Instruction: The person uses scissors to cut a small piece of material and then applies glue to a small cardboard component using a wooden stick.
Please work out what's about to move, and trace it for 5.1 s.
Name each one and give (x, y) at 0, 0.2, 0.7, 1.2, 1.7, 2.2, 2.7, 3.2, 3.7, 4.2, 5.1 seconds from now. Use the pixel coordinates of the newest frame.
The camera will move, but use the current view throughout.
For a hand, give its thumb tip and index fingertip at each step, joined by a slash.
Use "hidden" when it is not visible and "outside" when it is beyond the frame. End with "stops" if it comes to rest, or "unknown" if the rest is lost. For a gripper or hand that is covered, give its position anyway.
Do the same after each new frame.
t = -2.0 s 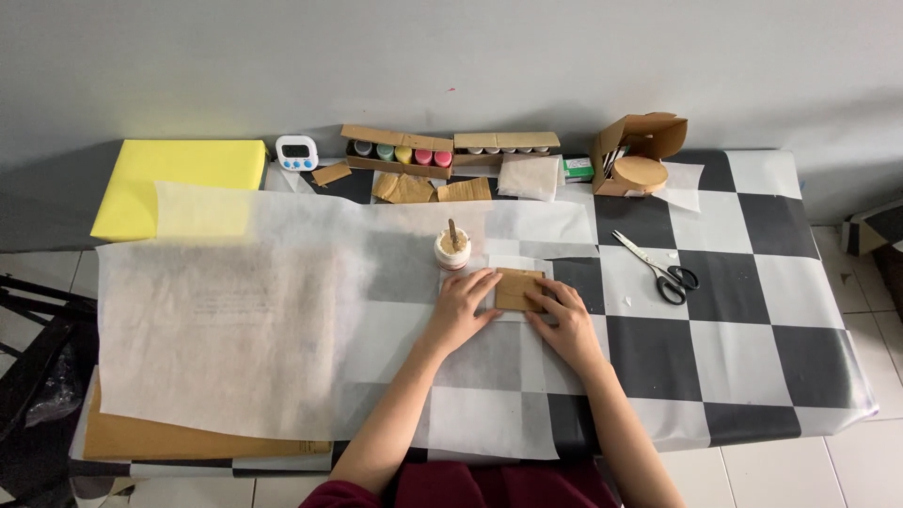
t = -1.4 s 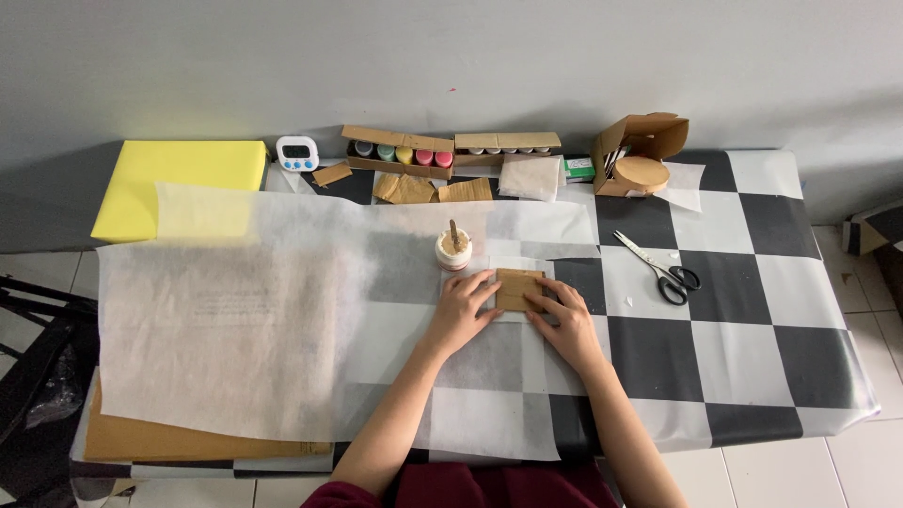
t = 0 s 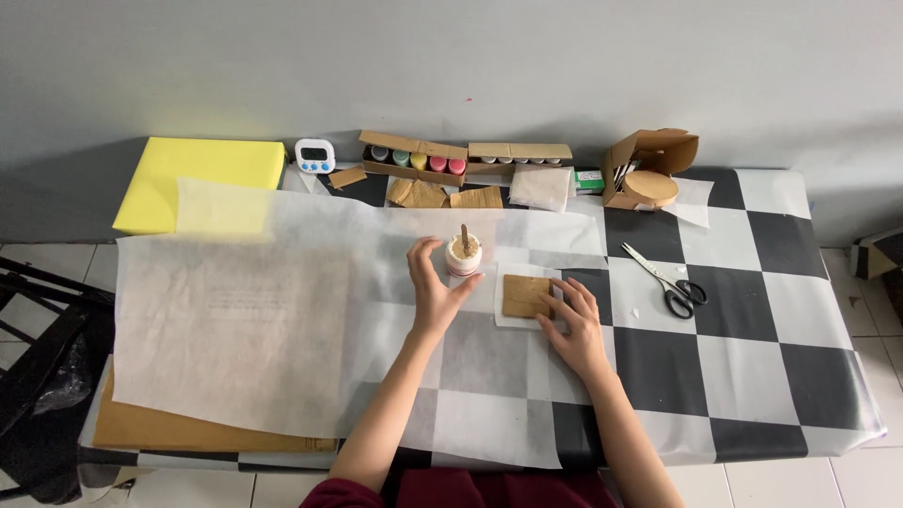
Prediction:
small white glue jar: (464, 255) (465, 254) (480, 267) (483, 267) (485, 270) (481, 265) (469, 254) stops
wooden glue stick: (464, 238) (466, 237) (491, 267) (498, 271) (511, 277) (528, 276) (538, 263) (572, 267) (560, 262) (548, 286) (539, 300)
left hand: (479, 274)/(440, 243) (481, 273)/(449, 235) (481, 282)/(477, 247) (484, 280)/(479, 249) (486, 281)/(481, 250) (486, 280)/(472, 246) (485, 270)/(456, 237) (477, 281)/(470, 262) (513, 331)/(521, 306) (510, 326)/(519, 310) (511, 328)/(516, 312)
right hand: (537, 315)/(540, 296) (544, 305)/(545, 286) (499, 265)/(497, 262) (505, 275)/(506, 277) (524, 285)/(523, 291) (557, 286)/(553, 294) (566, 274)/(562, 278) (603, 279)/(597, 281) (589, 283)/(582, 275) (577, 298)/(578, 289) (567, 319)/(564, 308)

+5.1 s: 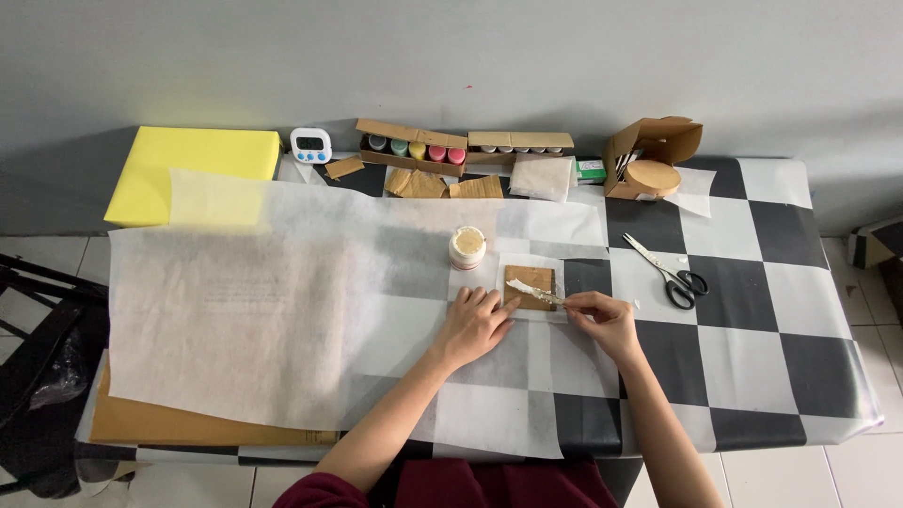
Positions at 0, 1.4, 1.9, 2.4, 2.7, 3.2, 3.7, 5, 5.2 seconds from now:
wooden glue stick: (539, 294) (554, 283) (554, 283) (575, 279) (575, 302) (573, 312) (577, 309) (564, 309) (561, 305)
right hand: (567, 313)/(565, 302) (580, 301)/(578, 293) (584, 304)/(581, 294) (599, 300)/(598, 291) (598, 329)/(597, 323) (602, 338)/(596, 336) (605, 334)/(603, 330) (595, 318)/(589, 312) (591, 314)/(583, 306)

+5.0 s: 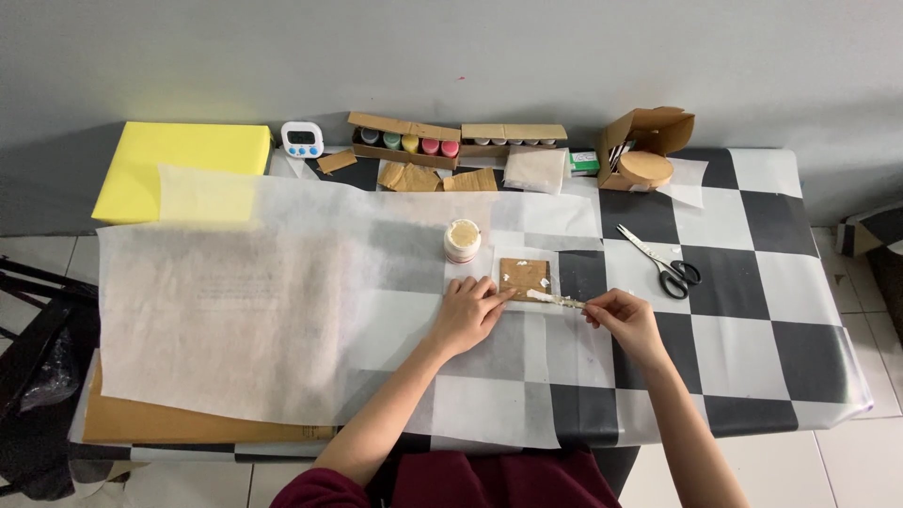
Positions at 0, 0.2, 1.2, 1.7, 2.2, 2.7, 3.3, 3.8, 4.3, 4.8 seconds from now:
wooden glue stick: (559, 301) (555, 296) (551, 299) (536, 295) (543, 298) (541, 296) (553, 298) (540, 296) (565, 299) (545, 295)
left hand: (503, 305)/(512, 296) (502, 306)/(510, 297) (529, 270)/(537, 250) (524, 269)/(536, 250) (524, 274)/(535, 259) (525, 279)/(533, 262) stops
right hand: (589, 309)/(583, 303) (585, 305)/(578, 297) (578, 304)/(572, 300) (566, 297)/(558, 294) (577, 305)/(571, 304) (573, 298)/(565, 294) (587, 302)/(581, 299) (571, 296)/(565, 294) (595, 303)/(589, 301) (575, 297)/(568, 295)

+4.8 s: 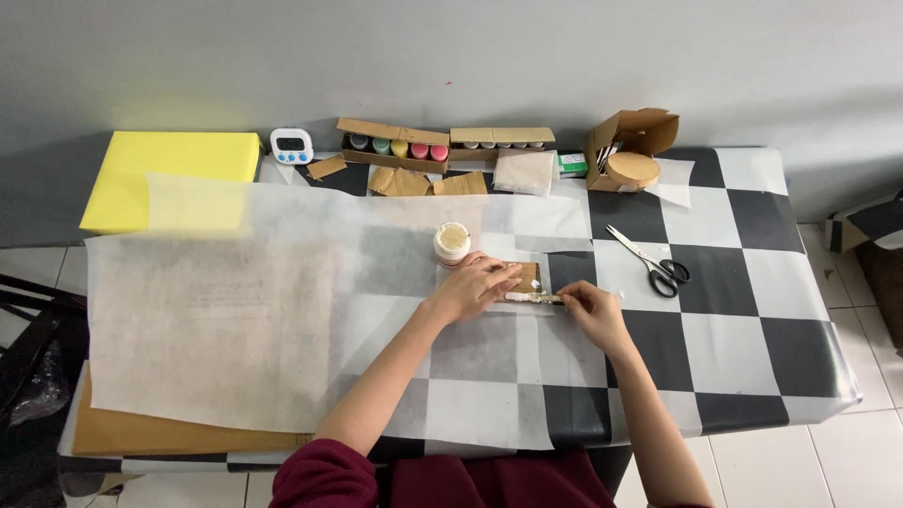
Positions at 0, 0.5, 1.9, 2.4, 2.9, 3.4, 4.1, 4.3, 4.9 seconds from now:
wooden glue stick: (536, 298) (566, 301) (571, 302) (562, 285) (558, 275) (564, 300) (561, 291) (558, 277) (558, 274)
left hand: (513, 282)/(521, 269) (512, 284)/(521, 271) (511, 284)/(521, 272) (512, 291)/(516, 273) (513, 292)/(518, 273) (515, 291)/(520, 272) (517, 296)/(520, 273) (516, 298)/(518, 275) (537, 328)/(523, 290)
right hand: (566, 299)/(559, 297) (598, 305)/(591, 302) (603, 306)/(596, 303) (594, 282)/(586, 282) (588, 273)/(581, 272) (593, 294)/(587, 293) (591, 288)/(586, 286) (587, 274)/(582, 274) (588, 276)/(583, 274)

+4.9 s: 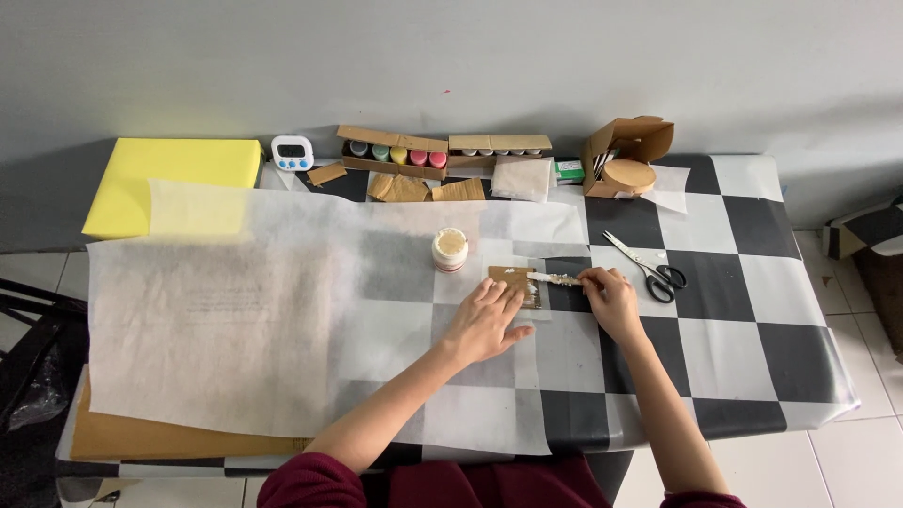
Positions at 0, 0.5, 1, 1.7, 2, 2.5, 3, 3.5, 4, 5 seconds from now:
wooden glue stick: (556, 279) (536, 271) (527, 269) (538, 266) (534, 272) (551, 271) (532, 274) (518, 275) stops
left hand: (534, 333)/(521, 296) (538, 336)/(520, 294) (537, 335)/(521, 294) (537, 336)/(520, 294) (537, 335)/(520, 293) (539, 337)/(521, 294) (559, 345)/(529, 295) stops
right hand: (585, 282)/(581, 280) (567, 270)/(560, 268) (556, 267)/(550, 266) (569, 268)/(562, 266) (563, 271)/(557, 270) (583, 273)/(575, 271) (565, 268)/(557, 267) (543, 260)/(538, 260) (533, 258)/(529, 258) (530, 259)/(527, 260)

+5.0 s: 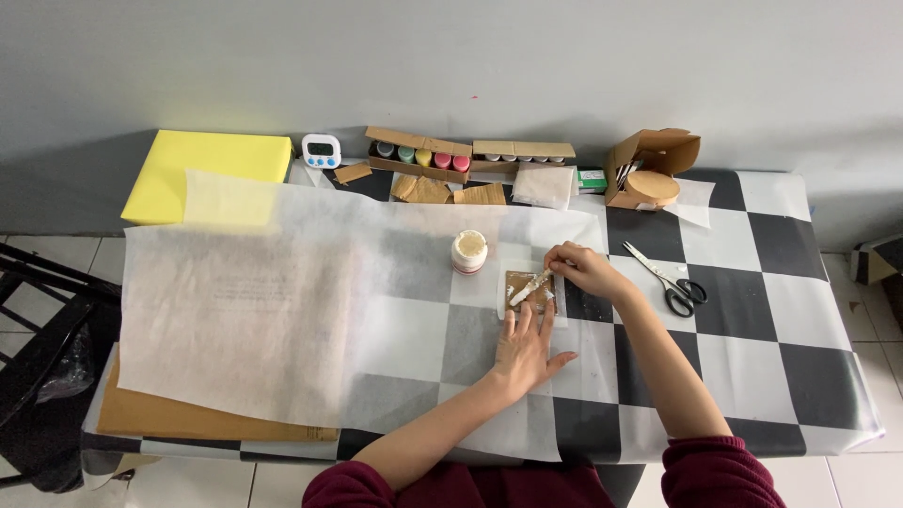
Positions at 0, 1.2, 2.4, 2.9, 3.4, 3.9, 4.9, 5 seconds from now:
wooden glue stick: (532, 285) (533, 275) (530, 269) (532, 281) (532, 259) (533, 274) (473, 240) (469, 246)
right hand: (550, 266)/(546, 267) (554, 255)/(550, 257) (552, 253)/(548, 254) (550, 264)/(546, 263) (555, 246)/(550, 246) (554, 257)/(549, 257) (479, 226)/(481, 236) (474, 232)/(477, 241)

